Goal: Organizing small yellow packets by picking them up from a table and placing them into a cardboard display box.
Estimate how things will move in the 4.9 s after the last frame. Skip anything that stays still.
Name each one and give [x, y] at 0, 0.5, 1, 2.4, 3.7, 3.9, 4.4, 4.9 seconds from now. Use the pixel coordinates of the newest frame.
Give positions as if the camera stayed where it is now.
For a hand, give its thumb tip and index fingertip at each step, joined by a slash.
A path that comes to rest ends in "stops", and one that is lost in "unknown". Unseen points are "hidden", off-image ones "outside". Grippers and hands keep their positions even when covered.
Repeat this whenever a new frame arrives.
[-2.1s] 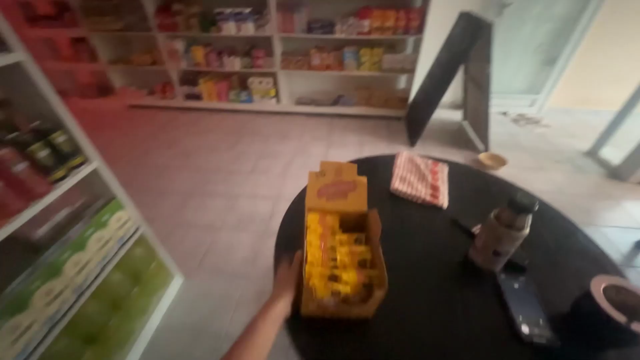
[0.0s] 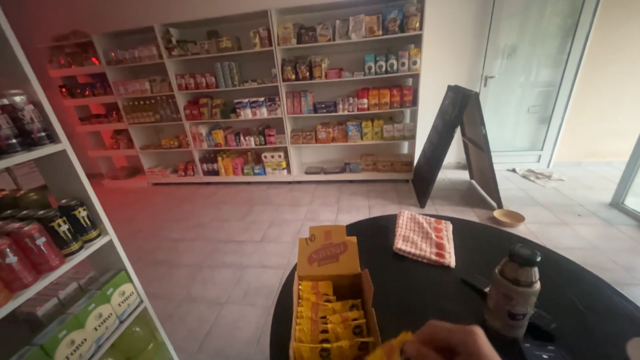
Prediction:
yellow Savora packet: [390, 349] [410, 353] [443, 344] hidden hidden outside hidden hidden
yellow Savora packet: hidden hidden hidden outside outside [416, 353] outside outside
right hand: [405, 342]/[405, 352] [421, 340]/[414, 340] [440, 310]/[440, 316] outside outside/[388, 355] [422, 333]/[412, 299] [423, 347]/[422, 324] [417, 350]/[422, 321]

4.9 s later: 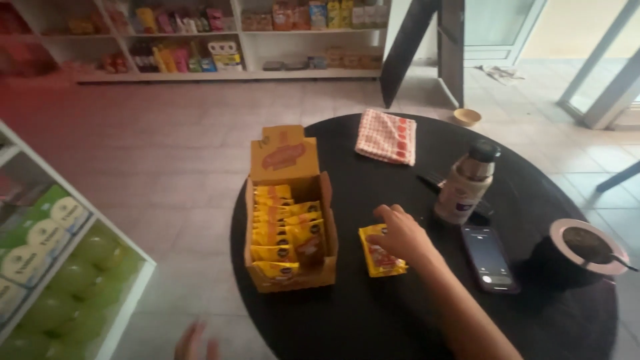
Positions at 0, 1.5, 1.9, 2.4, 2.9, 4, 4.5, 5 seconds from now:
yellow Savora packet: [308, 243] [379, 220] [381, 228] [355, 247] [347, 256] [347, 256] hidden hidden
yellow Savora packet: hidden [302, 231] [302, 231] hidden hidden [379, 205] [359, 242] [361, 265]
left hand: [209, 327]/[203, 317] [386, 226]/[357, 201] [387, 229]/[353, 199] [321, 215]/[319, 196] [317, 207]/[327, 202] [384, 180]/[366, 151] [314, 210]/[314, 190] [313, 202]/[317, 199]
right hand: [369, 240]/[375, 215] [383, 240]/[398, 233] [382, 218]/[404, 225] [360, 238]/[360, 230] [338, 238]/[344, 216] [388, 194]/[385, 187] [364, 243]/[359, 224] [362, 239]/[363, 221]

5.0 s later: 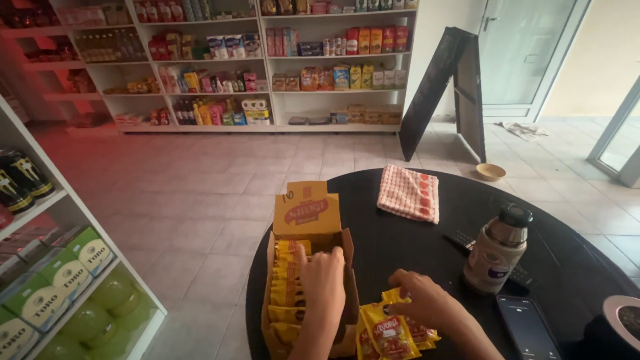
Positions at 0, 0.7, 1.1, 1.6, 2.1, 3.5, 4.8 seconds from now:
yellow Savora packet: hidden [360, 319] [367, 323] [388, 326] [385, 324] [386, 355] hidden
yellow Savora packet: hidden hidden hidden hidden [299, 339] [369, 325] [389, 319]
left hand: [336, 266]/[340, 263] [340, 301]/[333, 298] [359, 317]/[337, 307] [352, 324]/[335, 296] [299, 337]/[303, 325] [369, 329]/[338, 284] [295, 322]/[303, 294]
right hand: [389, 311]/[389, 289] [367, 329]/[373, 322] [368, 336]/[374, 328] [386, 300]/[386, 303] [383, 311]/[383, 293] [366, 327]/[375, 326] [384, 299]/[386, 279]

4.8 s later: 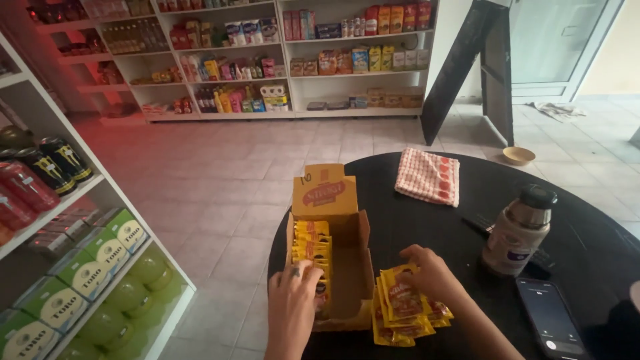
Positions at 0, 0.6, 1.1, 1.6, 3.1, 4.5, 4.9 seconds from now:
yellow Savora packet: [319, 293] [358, 310] [348, 320] [399, 273] [402, 261] hidden hidden
yellow Savora packet: hidden hidden [309, 292] [309, 292] [324, 288] [375, 291] [394, 292]
left hand: [312, 294]/[319, 269] [351, 312]/[345, 302] [352, 320]/[336, 301] [301, 271]/[300, 265] [324, 272]/[318, 254] [378, 290]/[358, 263] [363, 272]/[333, 232]
right hand: [398, 276]/[401, 257] [357, 324]/[355, 273] [358, 337]/[358, 315] [396, 282]/[399, 268] [400, 272]/[401, 257] [370, 316]/[378, 305] [384, 298]/[377, 274]

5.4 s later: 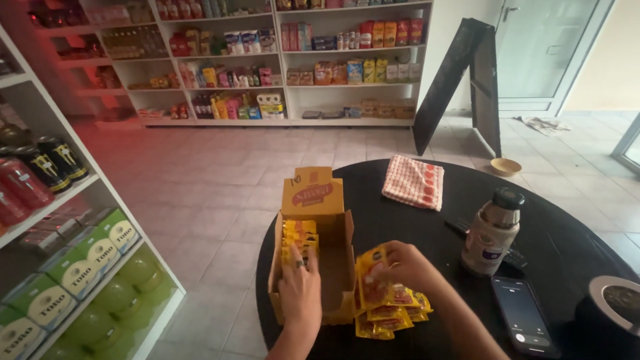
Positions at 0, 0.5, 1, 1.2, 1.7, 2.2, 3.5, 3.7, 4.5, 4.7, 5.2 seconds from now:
yellow Savora packet: [298, 262] [302, 269] [360, 288] [353, 286] [365, 274] [382, 263] [372, 269] hidden hidden hidden hidden
yellow Savora packet: hidden hidden [298, 277] [298, 277] [298, 277] hidden [327, 253] [370, 264] stops
yellow Savora packet: hidden hidden hidden hidden hidden hidden hidden [292, 271] [299, 259] [301, 267] [361, 259]
left hand: [302, 283]/[308, 249] [309, 284]/[303, 271] [340, 291]/[342, 285] [335, 293]/[328, 290] [353, 293]/[341, 280] [340, 267]/[340, 263] [348, 271]/[340, 261] [363, 266]/[359, 253] [304, 275]/[300, 246] [316, 281]/[309, 267] [363, 263]/[356, 247]
right hand: [373, 275]/[378, 257] [370, 271]/[376, 250] [338, 314]/[334, 270] [343, 297]/[339, 278] [355, 297]/[351, 282] [378, 264]/[377, 263] [355, 275]/[356, 241] [375, 272]/[361, 246] [372, 271]/[385, 252] [373, 271]/[393, 254] [363, 272]/[360, 251]

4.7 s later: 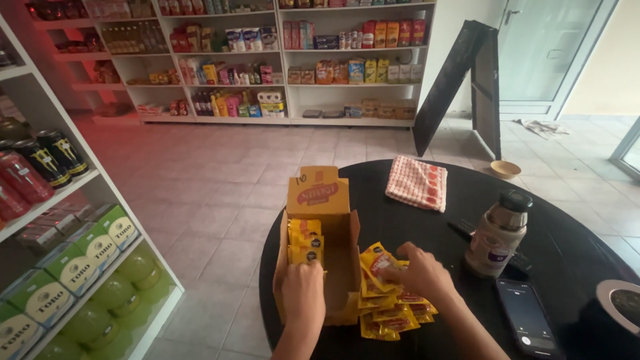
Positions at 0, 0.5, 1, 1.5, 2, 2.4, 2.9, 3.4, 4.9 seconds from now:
yellow Savora packet: [305, 268] [372, 262] [395, 236] [378, 254] [376, 271] [376, 271] hidden hidden hidden
yellow Savora packet: hidden [303, 264] [305, 259] [306, 255] [326, 261] [391, 257] [381, 247] [413, 265] hidden
yellow Savora packet: hidden hidden hidden hidden [317, 242] [317, 242] [317, 242] [307, 239] [367, 265]
left hand: [319, 282]/[313, 267] [372, 265]/[366, 249] [314, 240]/[312, 224] [304, 272]/[307, 238] [321, 266]/[322, 251] [371, 252]/[372, 242] [389, 261]/[378, 247] [307, 272]/[309, 238] [365, 252]/[340, 221]
right hand: [378, 272]/[397, 256] [370, 274]/[367, 253] [387, 256]/[387, 247] [379, 263]/[382, 240] [374, 272]/[379, 257] [375, 263]/[373, 254] [385, 255]/[378, 247] [417, 272]/[418, 246] [365, 280]/[360, 269]

